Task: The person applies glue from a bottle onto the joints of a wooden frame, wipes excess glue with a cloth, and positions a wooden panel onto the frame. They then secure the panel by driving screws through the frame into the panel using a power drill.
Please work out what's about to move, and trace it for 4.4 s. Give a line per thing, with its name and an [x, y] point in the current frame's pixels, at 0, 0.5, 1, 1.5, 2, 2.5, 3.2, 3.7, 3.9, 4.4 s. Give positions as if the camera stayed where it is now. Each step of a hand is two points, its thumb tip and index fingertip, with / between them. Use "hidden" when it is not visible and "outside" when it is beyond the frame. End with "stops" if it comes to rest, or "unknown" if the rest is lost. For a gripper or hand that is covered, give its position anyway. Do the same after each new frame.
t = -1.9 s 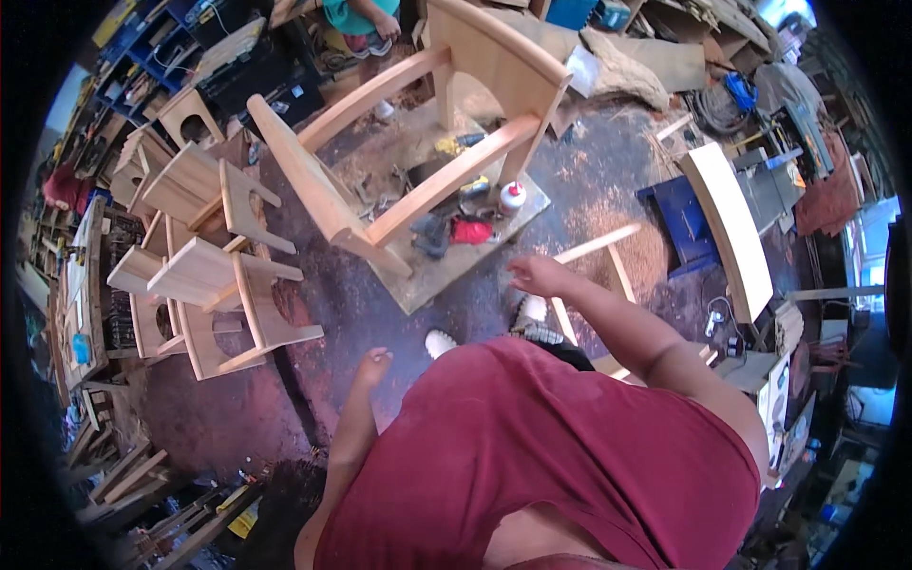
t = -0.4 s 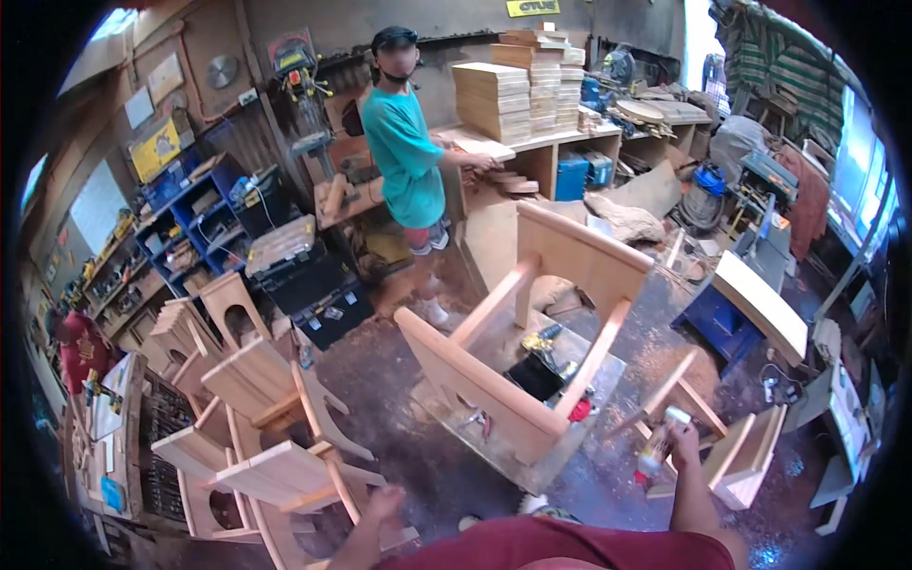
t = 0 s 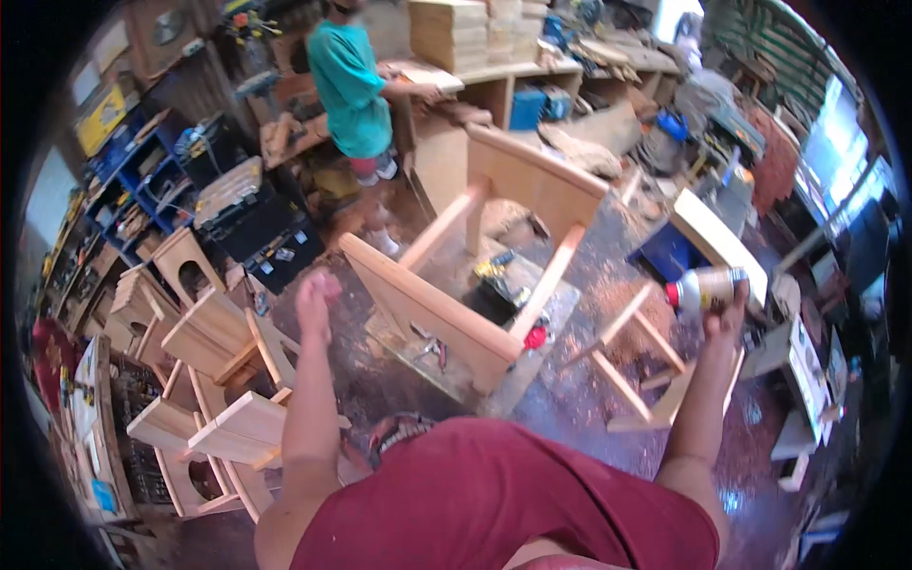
white wood glue bottle with red cap: [708, 289] [562, 156] [353, 175] [276, 273] [336, 440] [326, 435] [421, 427] [425, 482] [458, 521] [463, 554]
red and black cloth: [536, 338] [536, 338] [536, 338] [536, 338] [536, 338] [536, 338] [518, 375] [494, 421] [429, 526] [428, 561]
left hand: [320, 273]/[326, 269] [327, 199]/[338, 195] [347, 194]/[346, 145] [303, 306]/[286, 281] [353, 457]/[348, 442] [344, 462]/[337, 429] [452, 453]/[430, 434] [470, 496]/[425, 471] [482, 515]/[434, 491] [490, 524]/[426, 521]
right hand: [746, 279]/[734, 264] [606, 124]/[576, 107] [378, 140]/[354, 158] [335, 203]/[333, 221] [380, 374]/[379, 368] [526, 401]/[528, 400] [532, 323]/[532, 318] [493, 411]/[472, 399] [434, 500]/[413, 504] [426, 539]/[404, 545]

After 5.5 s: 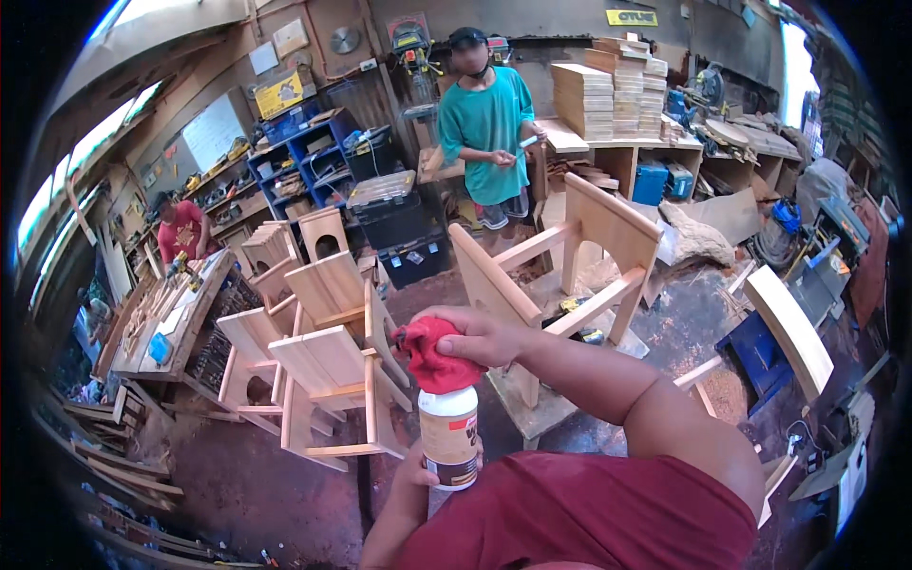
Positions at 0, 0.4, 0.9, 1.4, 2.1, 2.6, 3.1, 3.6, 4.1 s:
white wood glue bottle with red cap: [449, 430] [438, 394] [434, 380] [449, 413] [414, 378] [443, 417] [448, 411] [429, 388] [452, 424]
red and black cloth: [436, 355] [438, 336] [456, 306] [443, 334] [449, 305] [433, 336] [441, 335] [451, 312] [428, 345]
left hand: [448, 473]/[464, 415] [451, 430]/[421, 388] [458, 420]/[418, 374] [457, 454]/[448, 399] [427, 408]/[383, 373] [451, 452]/[431, 400] [462, 446]/[438, 402] [450, 419]/[402, 383] [461, 469]/[468, 421]
right hand: [434, 345]/[411, 330] [436, 330]/[435, 315] [467, 280]/[447, 279] [432, 326]/[415, 334] [458, 268]/[431, 280] [428, 329]/[412, 343] [433, 323]/[423, 341] [460, 285]/[433, 292] [429, 334]/[404, 349]

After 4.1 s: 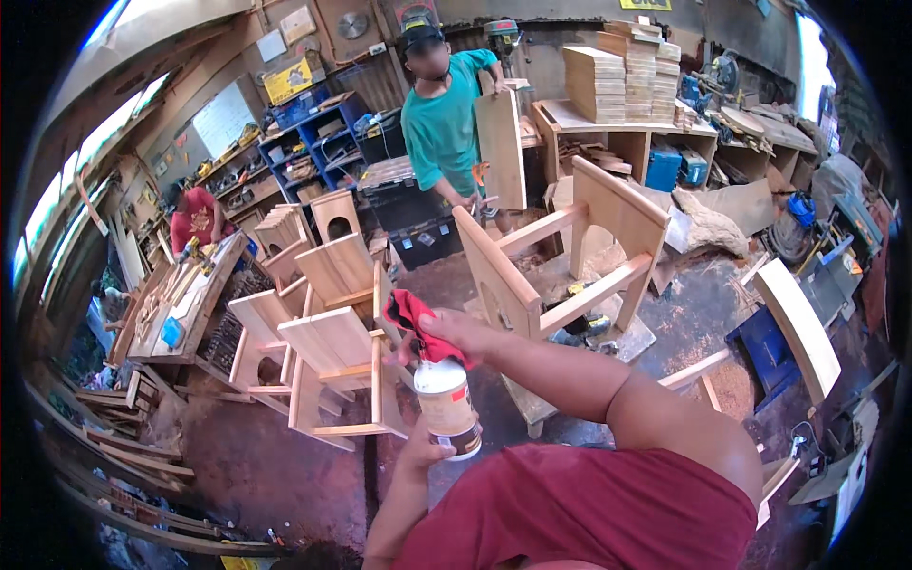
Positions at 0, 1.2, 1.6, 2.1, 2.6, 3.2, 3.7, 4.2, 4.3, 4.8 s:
white wood glue bottle with red cap: [446, 405] [444, 407] [445, 404] [443, 387] [441, 392] [441, 405] [425, 411] [429, 414] [433, 410] [438, 410]
red and black cloth: [420, 326] [426, 336] [427, 322] [428, 308] [430, 315] [439, 305] [463, 298] [458, 309] [446, 323] [442, 324]
left hand: [453, 450]/[463, 402] [465, 435]/[444, 400] [451, 445]/[453, 395] [454, 430]/[451, 384] [459, 428]/[431, 380] [418, 448]/[470, 387] [425, 453]/[443, 408] [432, 457]/[442, 413] [438, 453]/[441, 409] [435, 457]/[454, 408]
right hand: [423, 315]/[399, 329] [414, 355]/[418, 347] [417, 338]/[411, 326] [442, 293]/[411, 314] [420, 336]/[418, 328] [449, 296]/[404, 321] [470, 264]/[448, 276] [469, 280]/[451, 288] [449, 312]/[438, 306] [440, 325]/[428, 309]

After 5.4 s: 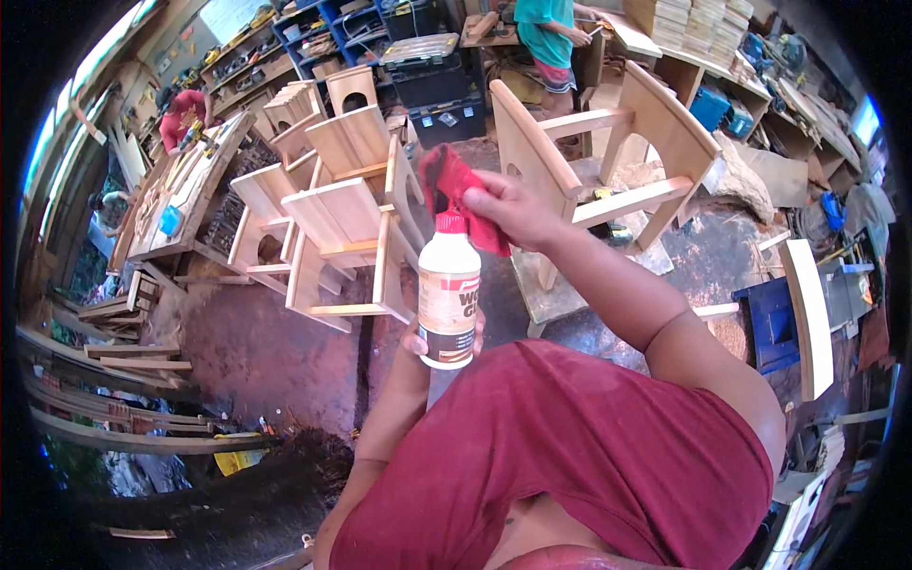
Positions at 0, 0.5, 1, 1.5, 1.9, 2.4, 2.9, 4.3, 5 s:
white wood glue bottle with red cap: [447, 295] [444, 301] [451, 306] [460, 306] [444, 307] [419, 302] [381, 318] [197, 350] [158, 305]
red and black cloth: [462, 194] [451, 194] [494, 157] [473, 220] [485, 208] [501, 242] [493, 278] [221, 246] [177, 219]
left hand: [423, 346]/[476, 281] [413, 350]/[481, 288] [405, 357]/[488, 296] [441, 356]/[475, 309] [449, 353]/[442, 301] [424, 346]/[421, 300] [381, 358]/[386, 315] [204, 364]/[200, 349] [156, 311]/[161, 306]
right hand: [467, 182]/[449, 183] [452, 197]/[451, 195] [494, 147]/[484, 154] [467, 218]/[460, 222] [479, 207]/[485, 208] [505, 207]/[481, 218] [493, 252]/[479, 258] [219, 224]/[220, 236] [178, 216]/[179, 214]

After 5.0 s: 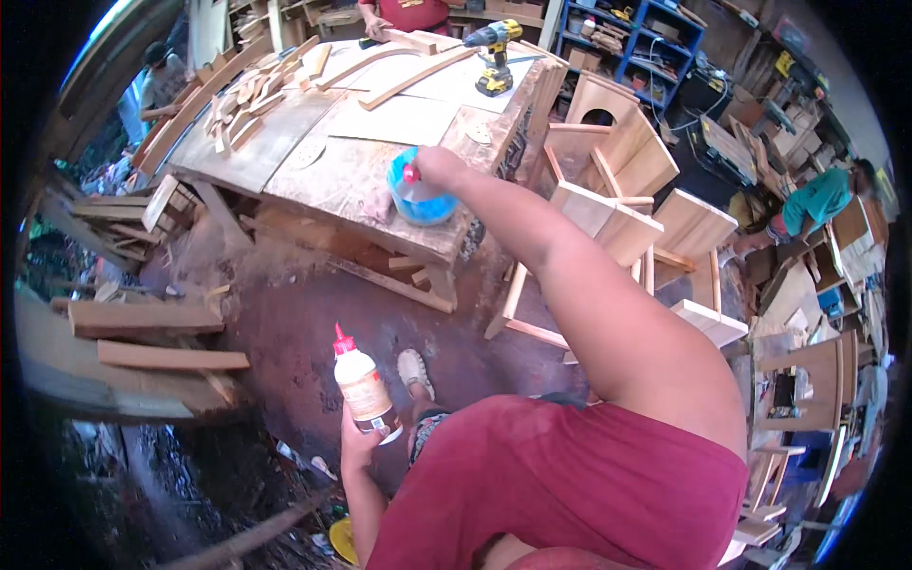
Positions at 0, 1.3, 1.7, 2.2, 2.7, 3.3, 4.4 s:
white wood glue bottle with red cap: [365, 392] [316, 245] [303, 251] [302, 250] [304, 255] [360, 253] [754, 455]
red and black cloth: [412, 175] [434, 208] [435, 181] [438, 178] [433, 175] [508, 206] outside
left hand: [385, 424]/[362, 386] [308, 265]/[323, 244] [298, 274]/[312, 251] [290, 278]/[305, 251] [291, 285]/[308, 257] [338, 291]/[371, 257] [744, 461]/[748, 451]
right hand: [422, 172]/[420, 168] [435, 208]/[439, 200] [432, 188]/[438, 186] [434, 178]/[443, 180] [421, 176]/[438, 176] [495, 207]/[504, 193] outside

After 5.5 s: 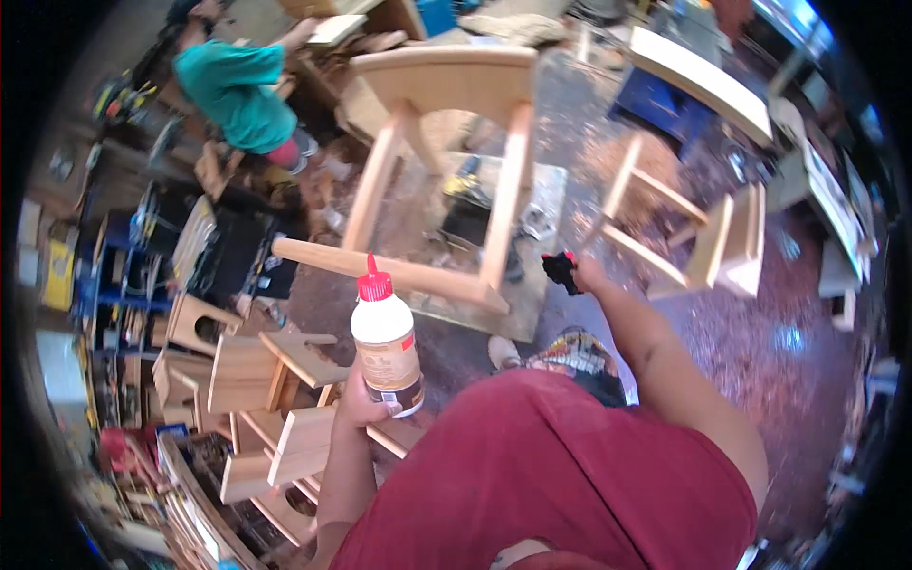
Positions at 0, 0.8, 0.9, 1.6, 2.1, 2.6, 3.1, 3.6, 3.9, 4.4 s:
white wood glue bottle with red cap: [386, 351] [388, 321] [381, 316] [310, 354] [315, 356] [289, 294] [278, 158] [334, 76] [331, 71] [356, 93]
red and black cloth: [561, 271] [525, 243] [525, 243] hidden hidden hidden hidden hidden hidden hidden
left hand: [398, 404]/[398, 342] [450, 353]/[395, 312] [437, 350]/[389, 307] [327, 402]/[324, 344] [338, 403]/[315, 344] [295, 337]/[321, 285] [255, 173]/[308, 149] [280, 261]/[298, 233] [315, 252]/[321, 224] [306, 241]/[314, 218]
right hand: [571, 270]/[572, 267] [565, 259]/[575, 257] [574, 271]/[579, 268] [553, 348]/[566, 349] [527, 371]/[527, 365] [553, 347]/[533, 324] [291, 225]/[279, 123] [321, 30]/[325, 35] [319, 69]/[324, 50] [344, 103]/[348, 72]

